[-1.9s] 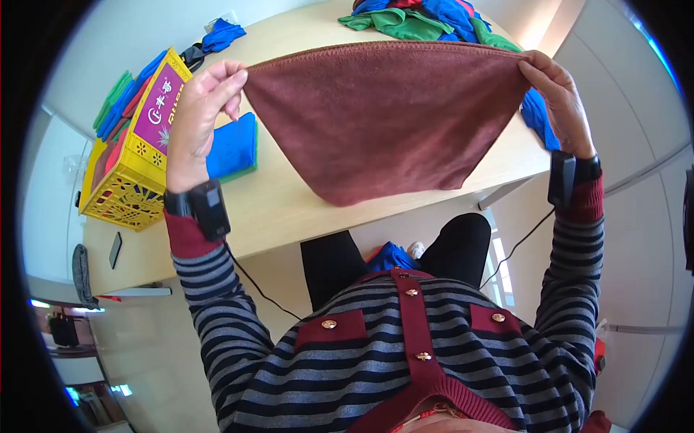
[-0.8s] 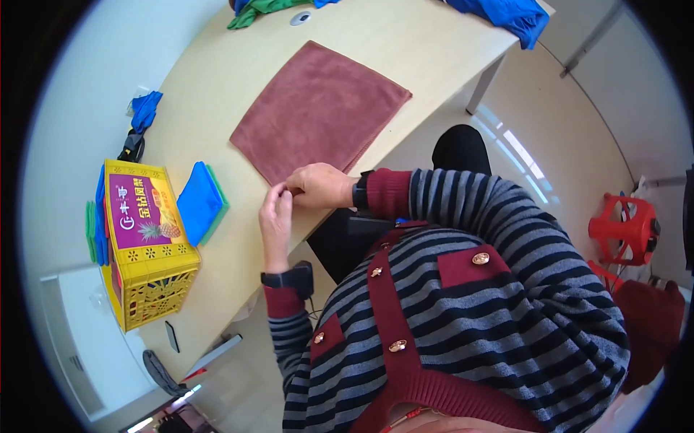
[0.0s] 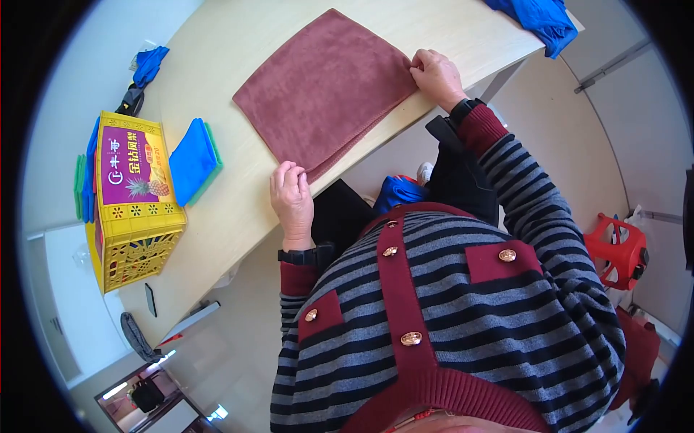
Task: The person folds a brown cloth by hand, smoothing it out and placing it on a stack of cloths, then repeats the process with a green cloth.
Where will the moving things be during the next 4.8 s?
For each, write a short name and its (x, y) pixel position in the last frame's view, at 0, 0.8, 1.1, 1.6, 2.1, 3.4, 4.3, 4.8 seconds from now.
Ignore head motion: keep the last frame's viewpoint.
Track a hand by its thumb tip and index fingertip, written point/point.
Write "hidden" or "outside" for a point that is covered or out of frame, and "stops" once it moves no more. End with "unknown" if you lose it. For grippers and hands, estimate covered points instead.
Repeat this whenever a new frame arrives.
right hand: (412, 67)/(416, 64) (411, 65)/(413, 61) (417, 66)/(415, 61) (337, 157)/(330, 146) (319, 180)/(315, 176) (331, 179)/(305, 154) (354, 92)/(340, 68) (361, 91)/(360, 64)

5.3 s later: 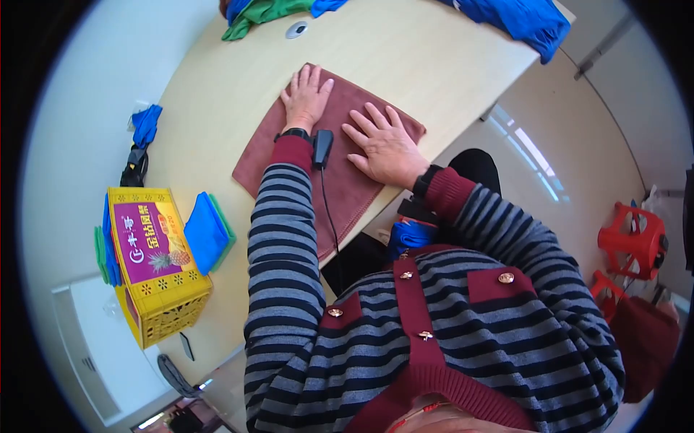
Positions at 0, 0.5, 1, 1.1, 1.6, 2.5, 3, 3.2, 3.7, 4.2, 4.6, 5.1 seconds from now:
left hand: (331, 83)/(316, 65) (335, 206)/(314, 182) (321, 226)/(300, 206) (321, 229)/(299, 210) (311, 206)/(287, 188) (303, 217)/(285, 196) (294, 192)/(277, 174) (295, 194)/(278, 175) (282, 144)/(267, 129) (257, 158)/(238, 152) (258, 191)/(236, 182) (325, 240)/(299, 218)
right hand: (349, 155)/(346, 124) (350, 157)/(347, 127) (365, 150)/(359, 122) (367, 150)/(362, 121) (320, 175)/(310, 147) (338, 165)/(335, 132) unknown

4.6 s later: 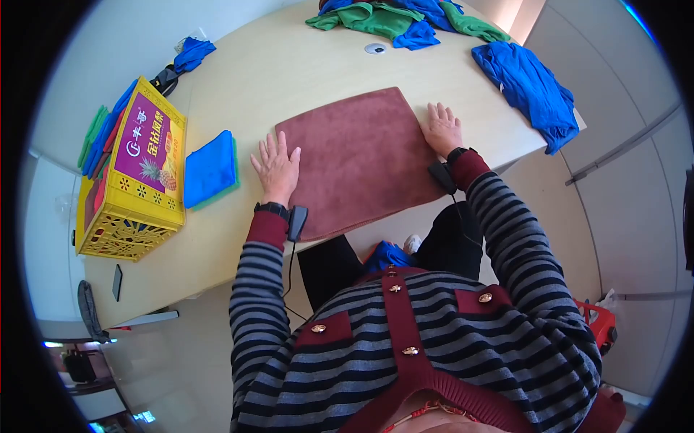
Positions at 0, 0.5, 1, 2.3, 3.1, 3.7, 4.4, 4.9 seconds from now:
left hand: (296, 149)/(279, 133) (343, 213)/(330, 185) (319, 243)/(321, 221) (289, 173)/(275, 154) (291, 188)/(277, 170) (330, 177)/(324, 151) (330, 177)/(314, 155) (304, 178)/(285, 159)
right hand: (416, 121)/(427, 103) (382, 185)/(382, 156) (436, 193)/(421, 176) (412, 136)/(416, 123) (423, 144)/(426, 133) (393, 149)/(396, 129) (391, 144)/(396, 121) (397, 140)/(403, 116)

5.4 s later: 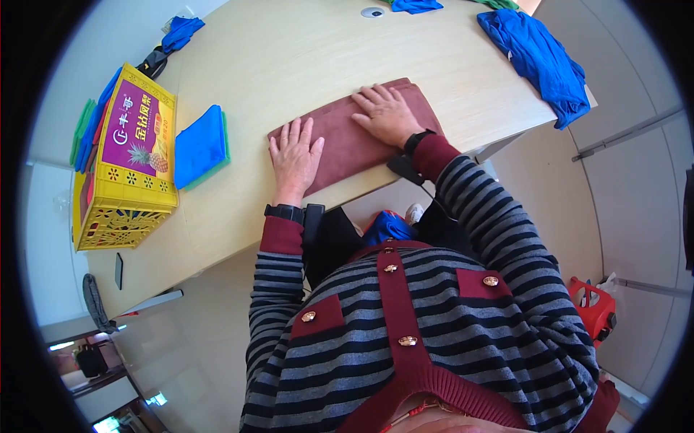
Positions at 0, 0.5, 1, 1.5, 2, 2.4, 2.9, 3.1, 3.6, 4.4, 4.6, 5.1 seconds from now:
brown cloth: (351, 136) (351, 136) (351, 136) (351, 136) (353, 135) (348, 139) (347, 134) (367, 121) stops
left hand: (320, 141)/(309, 118) (298, 146)/(279, 128) (336, 154)/(321, 129) (294, 161)/(271, 152) (291, 159)/(282, 158) (275, 159)/(277, 148) (297, 107)/(298, 107) (372, 97)/(366, 101) (403, 101)/(390, 104) (373, 149)/(371, 121) (378, 146)/(374, 116) (339, 115)/(328, 96)
right hand: (354, 115)/(356, 92) (402, 101)/(410, 78) (361, 138)/(362, 112) (423, 119)/(429, 98) (353, 147)/(360, 112) (336, 168)/(342, 130) (338, 196)/(340, 158) (346, 200)/(348, 165) (359, 206)/(360, 176) (371, 164)/(369, 146) (357, 130)/(360, 109) (363, 122)/(367, 98)

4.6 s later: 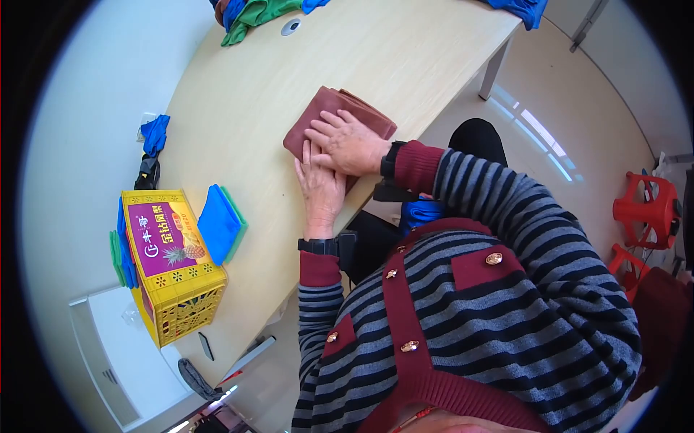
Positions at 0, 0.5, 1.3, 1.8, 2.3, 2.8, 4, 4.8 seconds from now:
left hand: (345, 158)/(326, 133) (303, 145)/(286, 133) (339, 170)/(327, 152) (337, 183)/(329, 157) (326, 197)/(327, 172) (329, 191)/(327, 171) (325, 143)/(297, 135) (335, 150)/(297, 142)
right hand: (316, 156)/(311, 134) (321, 142)/(314, 117) (322, 140)/(315, 117) (323, 138)/(316, 113) (308, 144)/(298, 119) (311, 140)/(304, 115) stops

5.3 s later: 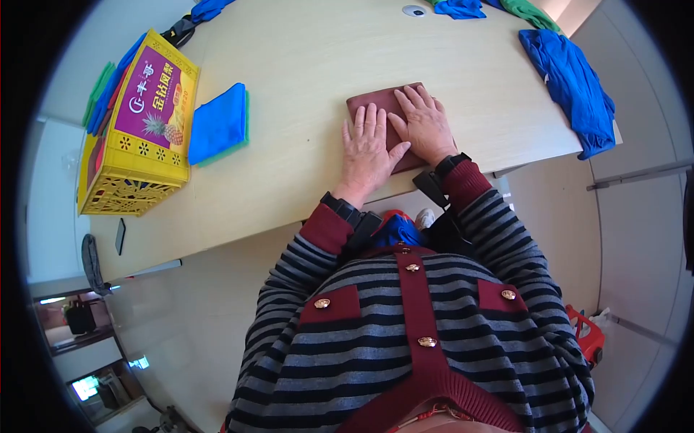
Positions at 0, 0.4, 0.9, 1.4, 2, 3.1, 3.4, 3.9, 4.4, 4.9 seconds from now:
brown cloth: (398, 130) (398, 130) (397, 125) (389, 131) (377, 144) (388, 142) stops
right hand: (392, 115)/(401, 90) (399, 113)/(408, 90) (427, 123)/(441, 99) (434, 133)/(433, 111) (392, 124)/(388, 101) (391, 135)/(416, 107) (406, 136)/(430, 110) (371, 137)/(384, 106) (390, 131)/(403, 105) (394, 132)/(406, 106)

